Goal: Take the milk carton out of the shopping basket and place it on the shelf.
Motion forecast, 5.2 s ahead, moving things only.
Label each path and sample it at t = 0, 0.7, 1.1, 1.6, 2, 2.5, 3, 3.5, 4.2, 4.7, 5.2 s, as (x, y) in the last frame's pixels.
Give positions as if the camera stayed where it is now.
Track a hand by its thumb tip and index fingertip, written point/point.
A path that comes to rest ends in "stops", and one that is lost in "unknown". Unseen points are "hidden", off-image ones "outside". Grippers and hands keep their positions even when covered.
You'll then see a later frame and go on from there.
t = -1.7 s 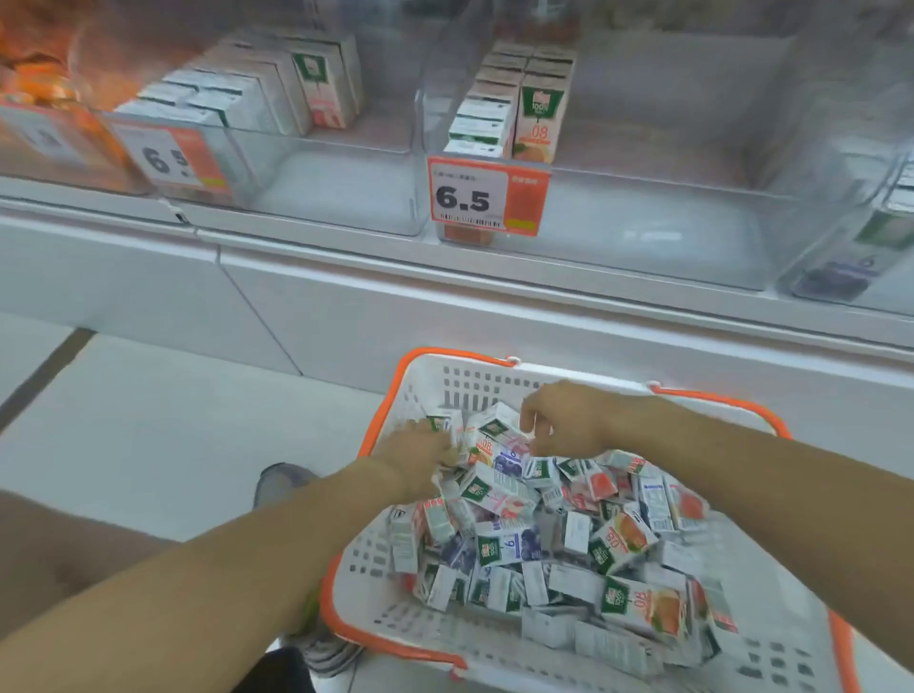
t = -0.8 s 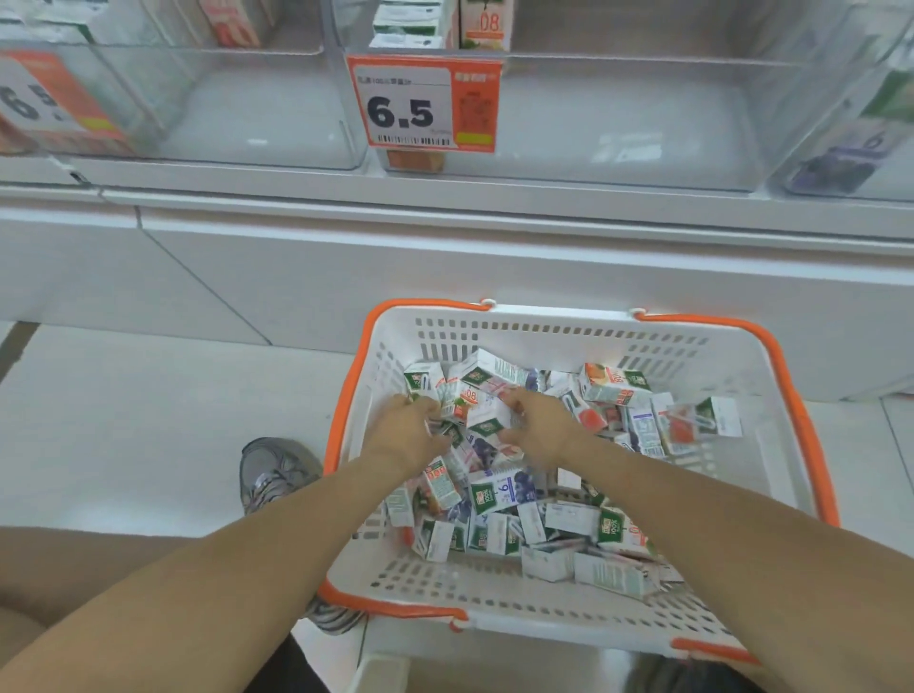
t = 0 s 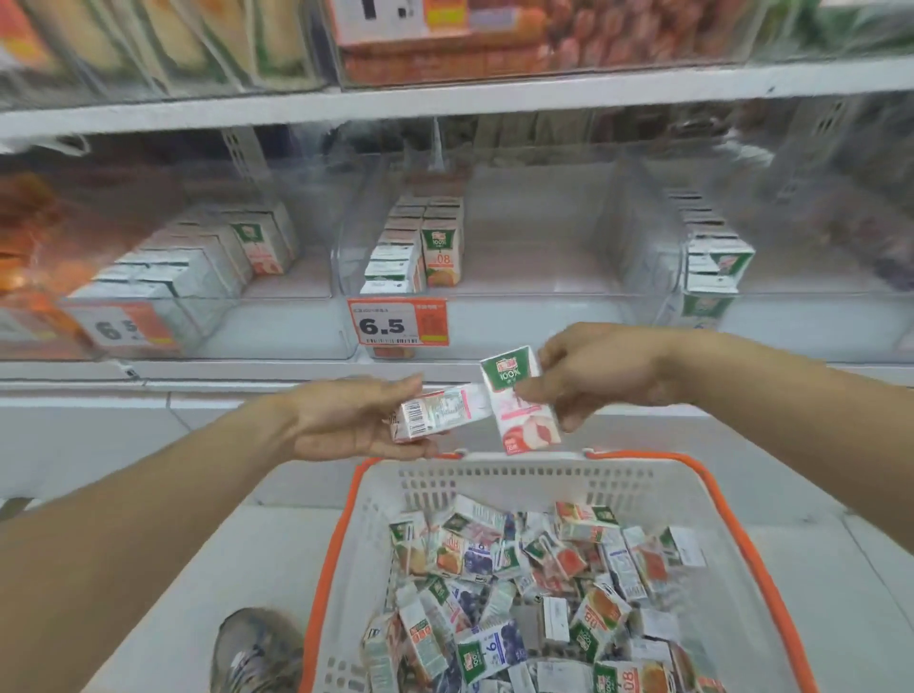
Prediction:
pink peach drink carton: (443, 410) (396, 309) (415, 357) (428, 368) (445, 394) (348, 322) (183, 177) (236, 241) (238, 243) (238, 243) hidden
pink peach drink carton: (520, 400) (507, 342) (473, 362) (456, 402) (466, 455) (355, 391) (219, 232) (242, 278) stops
left hand: (430, 390)/(455, 410) (378, 279)/(418, 300) (437, 330)/(479, 349) (456, 415)/(481, 381) (489, 462)/(472, 404) (362, 398)/(367, 331) (233, 240)/(206, 183) (239, 284)/(230, 233) (340, 387)/(335, 388) (443, 609)/(442, 568) (452, 551)/(426, 544)
right hand: (518, 397)/(528, 408) (527, 340)/(499, 341) (491, 367)/(476, 356) (473, 377)/(462, 356) (466, 440)/(471, 385) (438, 335)/(446, 303) (379, 313)/(377, 268) (370, 310)/(366, 267) (410, 329)/(413, 317) (556, 550)/(550, 541) (562, 548)/(560, 530)

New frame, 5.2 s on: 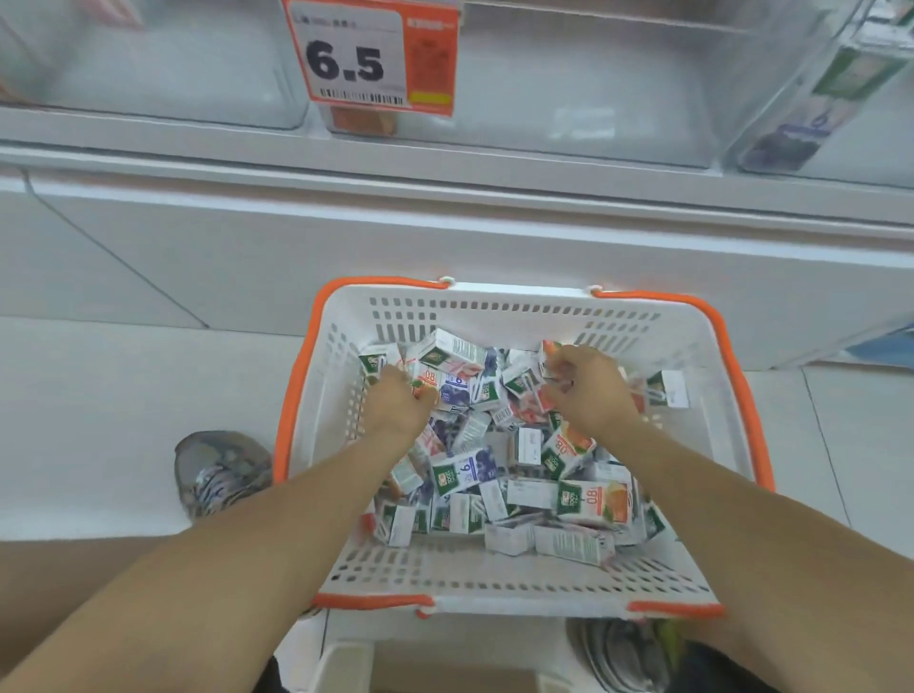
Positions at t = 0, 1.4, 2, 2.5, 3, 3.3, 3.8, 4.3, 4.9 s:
orange fruit drink carton: (424, 383) outside outside outside outside outside outside outside outside
pink peach drink carton: (530, 383) (333, 291) outside outside outside stops
left hand: (430, 386)/(402, 378) outside/(106, 109) outside outside (234, 1)/(227, 2) outside (383, 33)/outside outside (479, 369)/(470, 360)
right hand: (548, 387)/(548, 370) (313, 326)/(296, 284) outside outside outside outside outside outside (573, 364)/(564, 359)

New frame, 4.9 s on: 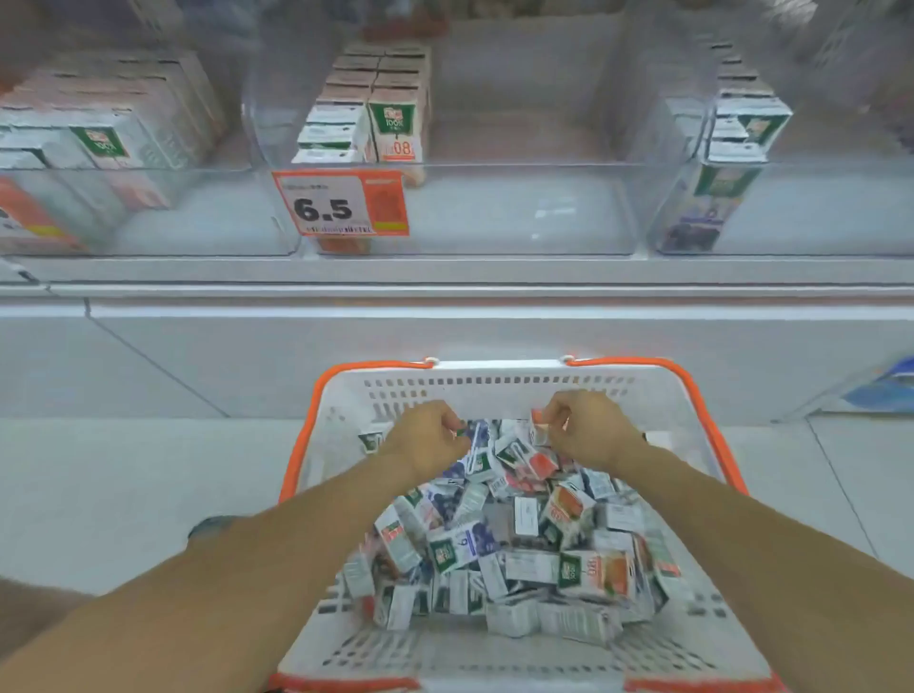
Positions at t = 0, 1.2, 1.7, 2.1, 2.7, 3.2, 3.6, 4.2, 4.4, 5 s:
purple grape drink carton: (478, 446) (471, 442) (452, 387) (337, 335) (144, 294) outside outside (122, 120) (287, 146) outside
pink peach drink carton: (526, 457) (508, 450) (551, 378) (482, 336) (265, 224) outside (51, 132) (83, 170) stops
left hand: (463, 440)/(455, 432) (476, 476)/(458, 445) (451, 393)/(429, 354) (360, 240)/(404, 276) (263, 299)/(274, 268) outside outside (190, 157)/(145, 49) (347, 209)/(299, 31) (607, 197)/(587, 111)
right hand: (554, 429)/(545, 425) (508, 464)/(516, 432) (546, 352)/(532, 364) (478, 306)/(440, 320) (252, 174)/(283, 161) outside/(32, 40) (49, 153)/(63, 117) (85, 134)/(153, 96) (299, 155)/(328, 107) outside

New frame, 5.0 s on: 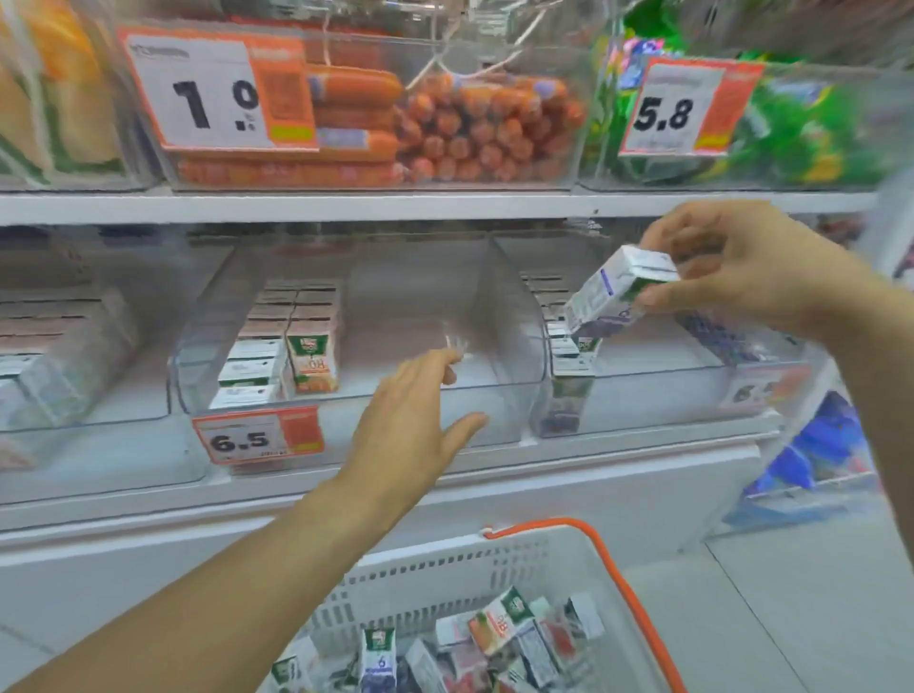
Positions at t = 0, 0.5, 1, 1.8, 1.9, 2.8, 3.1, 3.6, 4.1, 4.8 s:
purple grape drink carton: (620, 291) (591, 352) stops
orange fruit drink carton: (500, 620) (500, 620) (500, 620) (505, 613) (507, 612) (466, 553) (362, 541) (91, 526) outside outside
pink peach drink carton: (560, 632) (560, 632) (560, 632) (559, 627) (557, 624) (545, 533) (455, 504) (222, 470) outside outside
left hand: (485, 416)/(460, 355) (476, 410)/(471, 392) (480, 407)/(468, 385) (507, 639)/(488, 595) (520, 650)/(493, 597) (510, 593)/(519, 547) (431, 579)/(444, 523) (179, 554)/(210, 477) outside outside
right hand: (637, 312)/(640, 268) (582, 365)/(594, 333) (570, 380)/(601, 365) (594, 637)/(558, 591) (591, 623)/(556, 586) (518, 488)/(523, 487) (418, 431)/(450, 464) (241, 444)/(261, 416) outside/(9, 289) outside

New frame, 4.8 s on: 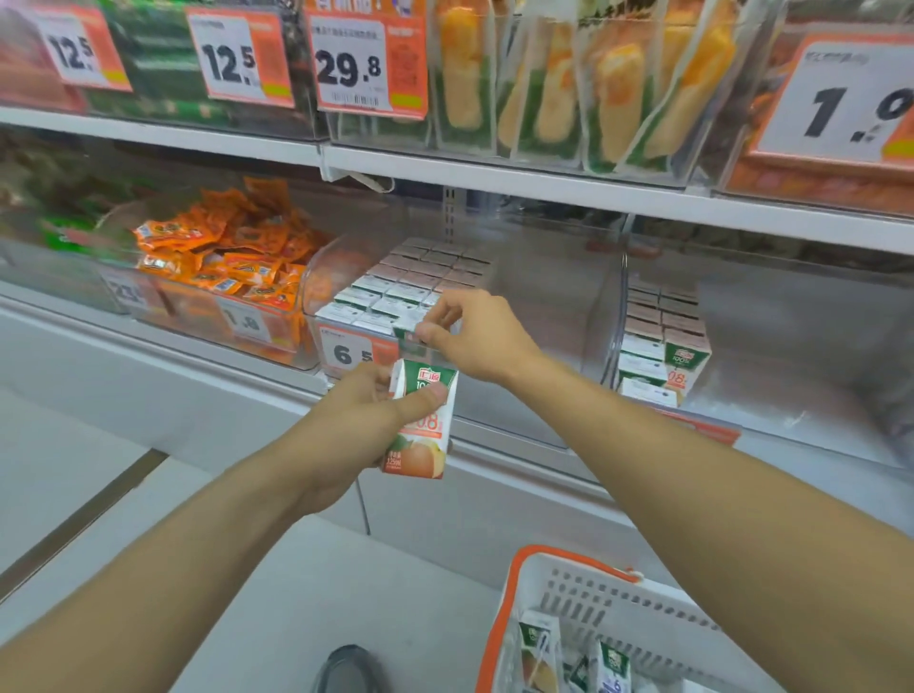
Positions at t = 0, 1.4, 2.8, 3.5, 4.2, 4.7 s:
orange fruit drink carton: (420, 419) (691, 370) hidden hidden (688, 381) (688, 381)
pink peach drink carton: (414, 332) (417, 363) stops
orange fruit drink carton: hidden hidden outside outside (682, 600) (771, 630)
purple grape drink carton: hidden hidden outside outside (861, 641) outside
left hand: (448, 387)/(431, 385) (673, 426)/(627, 314) outside outside (772, 575)/(687, 577) outside/(827, 589)
right hand: (418, 326)/(431, 330) (679, 364)/(695, 332) outside outside (868, 649)/(784, 585) (890, 566)/(863, 525)

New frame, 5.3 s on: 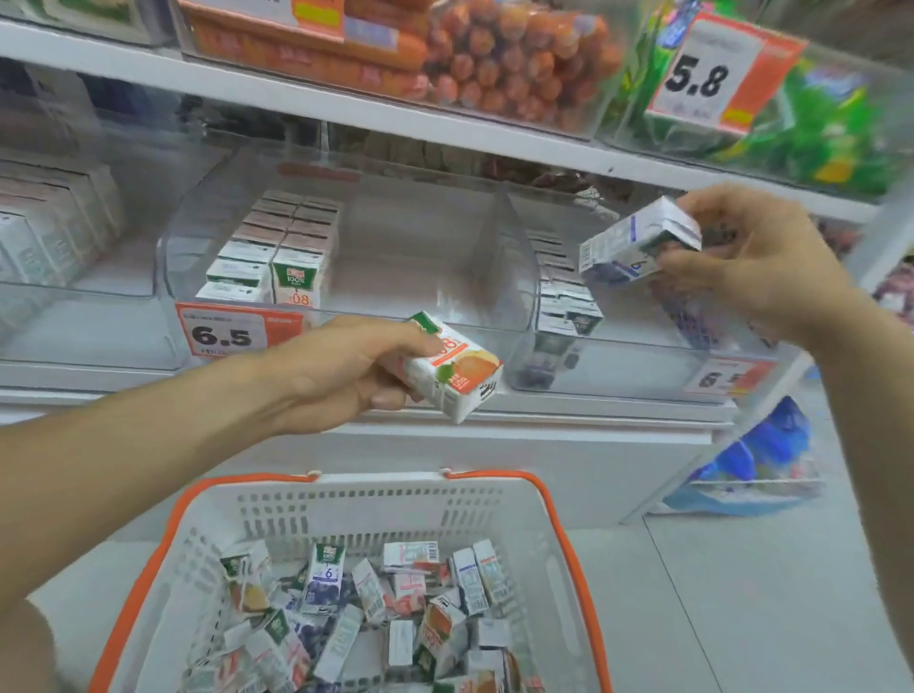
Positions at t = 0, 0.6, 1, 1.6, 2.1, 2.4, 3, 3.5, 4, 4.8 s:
orange fruit drink carton: (448, 366) (411, 343) (413, 380) (316, 295) (282, 272) (286, 286) stops
purple grape drink carton: (638, 243) (585, 345) (586, 358) stops
pink peach drink carton: (280, 646) (280, 646) (280, 646) (280, 646) (280, 646) (280, 646) (280, 646) (295, 655) (284, 645) (419, 514)
orange fruit drink carton: (443, 636) (443, 636) (443, 636) (443, 636) (443, 636) (443, 636) (443, 636) (435, 637) (436, 623) (493, 443)
left hand: (449, 354)/(447, 361) (420, 343)/(399, 306) (417, 375)/(423, 350) (260, 317)/(244, 264) (222, 325)/(169, 223) (223, 324)/(167, 222) (299, 401)/(306, 394) (301, 674)/(303, 646) (289, 637)/(272, 608) (396, 518)/(439, 482)
right hand: (656, 261)/(663, 223) (585, 327)/(592, 305) (512, 321)/(508, 299) (337, 322)/(344, 257) (285, 300)/(299, 256) (279, 303)/(298, 271) (368, 426)/(370, 427) (442, 659)/(441, 641) (420, 630)/(438, 591) (500, 446)/(494, 439)

